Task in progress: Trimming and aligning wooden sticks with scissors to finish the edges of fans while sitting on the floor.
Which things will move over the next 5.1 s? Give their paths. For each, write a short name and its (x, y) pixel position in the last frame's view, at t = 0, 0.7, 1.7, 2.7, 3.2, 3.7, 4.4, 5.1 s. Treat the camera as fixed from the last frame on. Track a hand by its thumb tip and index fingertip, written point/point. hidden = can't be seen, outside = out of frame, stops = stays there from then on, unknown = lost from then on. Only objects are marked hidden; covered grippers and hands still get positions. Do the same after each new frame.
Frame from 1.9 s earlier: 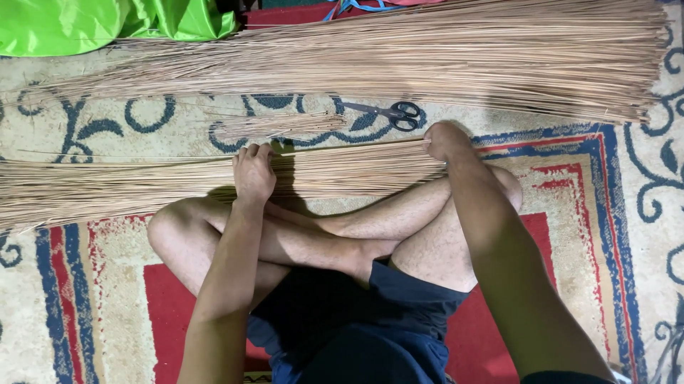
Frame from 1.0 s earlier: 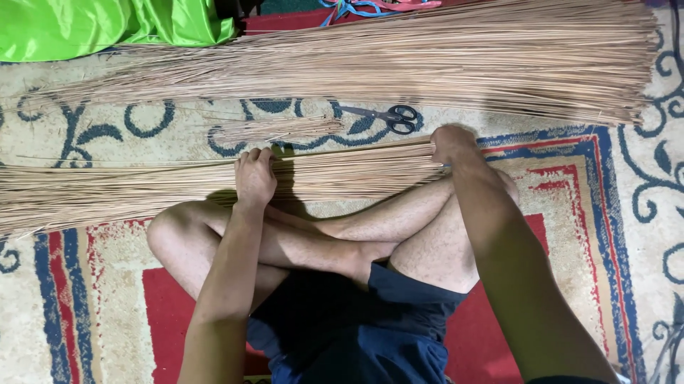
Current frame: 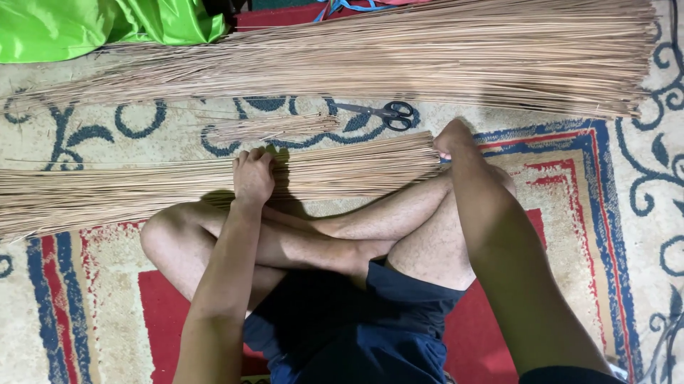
thin wooden stick: hidden hidden hidden hidden hidden (333, 97) (327, 115) (295, 155)
left hand: (270, 167)/(270, 162) (307, 209)/(290, 151) (254, 146)/(244, 131) (260, 146)/(252, 121) (280, 106)/(284, 101) (290, 99)/(291, 98) (266, 118)/(261, 119) (275, 162)/(273, 162)
right hand: (439, 145)/(442, 148) (433, 137)/(436, 147) (320, 146)/(320, 135) (287, 149)/(285, 121) (358, 121)/(354, 107) (361, 125)/(357, 111) (368, 119)/(366, 115) (376, 144)/(375, 140)

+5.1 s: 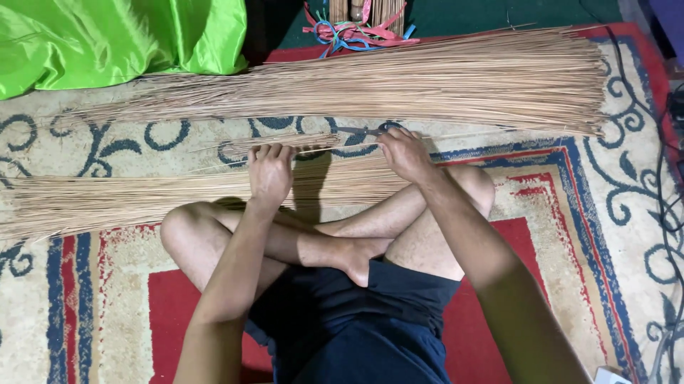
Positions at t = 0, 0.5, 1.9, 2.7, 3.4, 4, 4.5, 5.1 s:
thin wooden stick: (310, 150) (259, 166) (236, 176) (222, 179) (213, 174) (210, 161) (224, 176) (228, 180)
left hand: (293, 155)/(291, 154) (304, 169)/(303, 168) (288, 164)/(295, 160) (292, 166)/(296, 162) (264, 170)/(273, 162) (281, 162)/(283, 157) (294, 167)/(301, 161) (304, 170)/(316, 163)
right hand: (381, 145)/(380, 143) (366, 163)/(364, 161) (379, 182)/(379, 178) (373, 174)/(370, 170) (382, 158)/(385, 153) (403, 153)/(416, 147) (399, 152)/(411, 140) (395, 151)/(400, 135)

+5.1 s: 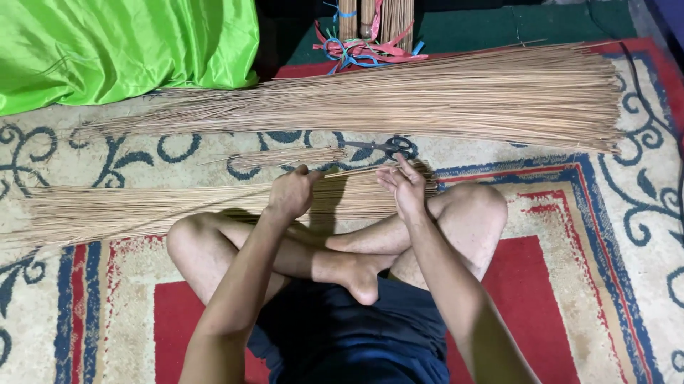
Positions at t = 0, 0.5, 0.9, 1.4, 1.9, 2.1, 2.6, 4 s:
thin wooden stick: (230, 198) (231, 192) (230, 191) (228, 182) (259, 171) (276, 177) (349, 181) (390, 189)
left hand: (305, 188)/(316, 181) (312, 186)/(326, 178) (316, 186)/(333, 178) (320, 176)/(328, 178) (329, 179)/(337, 183) (322, 178)/(329, 181) (324, 189)/(329, 188) (330, 196)/(335, 195)
right hand: (395, 168)/(400, 153) (395, 168)/(404, 150) (400, 168)/(410, 151) (403, 165)/(409, 154) (359, 183)/(355, 177) (366, 179)/(362, 180) (366, 187)/(362, 185) (363, 193)/(361, 192)

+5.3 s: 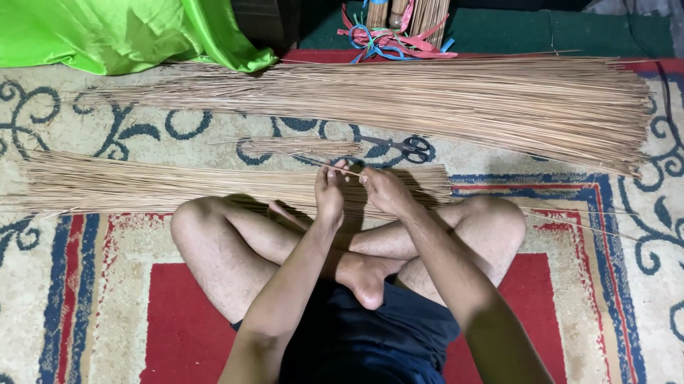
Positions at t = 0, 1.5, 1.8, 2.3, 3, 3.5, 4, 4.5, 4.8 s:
black-handled scissors: (402, 146) (366, 135) (362, 134) (347, 134) (342, 135) (343, 138) (346, 143) (395, 134) (390, 147)
thin wooden stick: (454, 199) (417, 190) (408, 187) (403, 188) (403, 190) (404, 191) (405, 187) (418, 188) (432, 194)
right hand: (367, 182)/(365, 183) (371, 152)/(387, 141) (370, 136)/(379, 137) (356, 134)/(365, 134) (356, 138)/(366, 129) (353, 146)/(366, 132) (357, 153)/(361, 142) (407, 148)/(409, 137) (409, 158)/(406, 149)

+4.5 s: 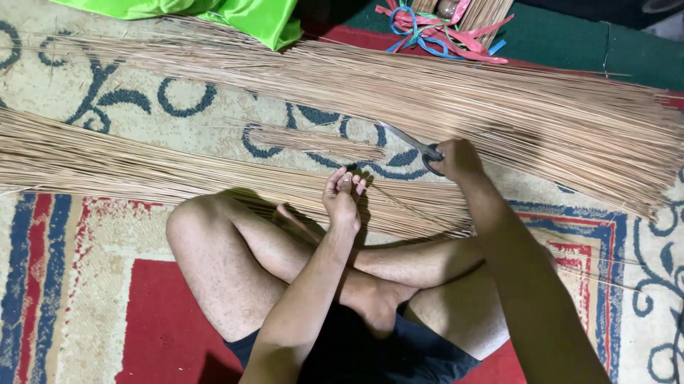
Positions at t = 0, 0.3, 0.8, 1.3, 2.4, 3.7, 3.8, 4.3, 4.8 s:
black-handled scissors: (421, 148) (409, 157) (402, 152) stops
thin wooden stick: (440, 218) (455, 227) (474, 233) (469, 225) (337, 192) hidden hidden hidden hidden
left hand: (345, 177)/(343, 168) (343, 177)/(341, 170) (291, 151)/(289, 144) (358, 217)/(374, 202) (314, 198)/(311, 193) (311, 199)/(314, 189) stops
right hand: (432, 166)/(435, 154) (428, 174)/(427, 163) (418, 205)/(411, 213) (385, 210)/(383, 205) (422, 209)/(423, 205) (400, 209)/(398, 206) stops

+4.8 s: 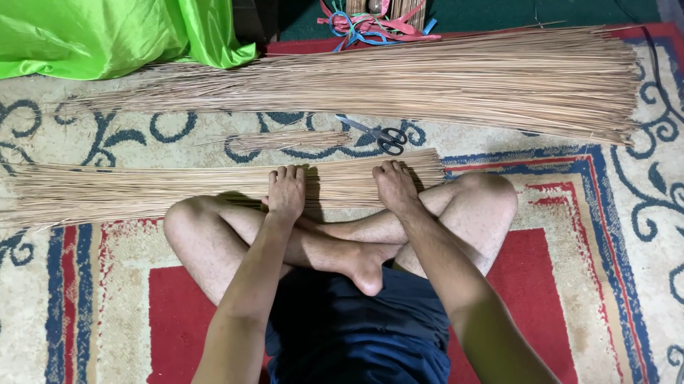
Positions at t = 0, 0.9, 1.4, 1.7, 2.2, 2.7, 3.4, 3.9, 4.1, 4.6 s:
thin wooden stick: hidden hidden hidden hidden (356, 108) (356, 124) (352, 155) (344, 162) (344, 159) (309, 158)
left hand: (297, 186)/(298, 179) (315, 135)/(306, 118) (315, 144)/(314, 134) (316, 125)/(319, 118) (322, 106)/(323, 106) (312, 126)/(317, 119) (329, 160)/(336, 156) (314, 167)/(316, 162) (336, 170)/(338, 166) (286, 162)/(281, 159)
right hand: (382, 182)/(378, 178) (374, 179)/(373, 171) (375, 145)/(376, 131) (374, 130)/(375, 121) (372, 127)/(372, 118) (370, 131)/(369, 124) (362, 157)/(360, 152) (373, 163)/(375, 162) (356, 167)/(355, 164) (392, 160)/(394, 158)

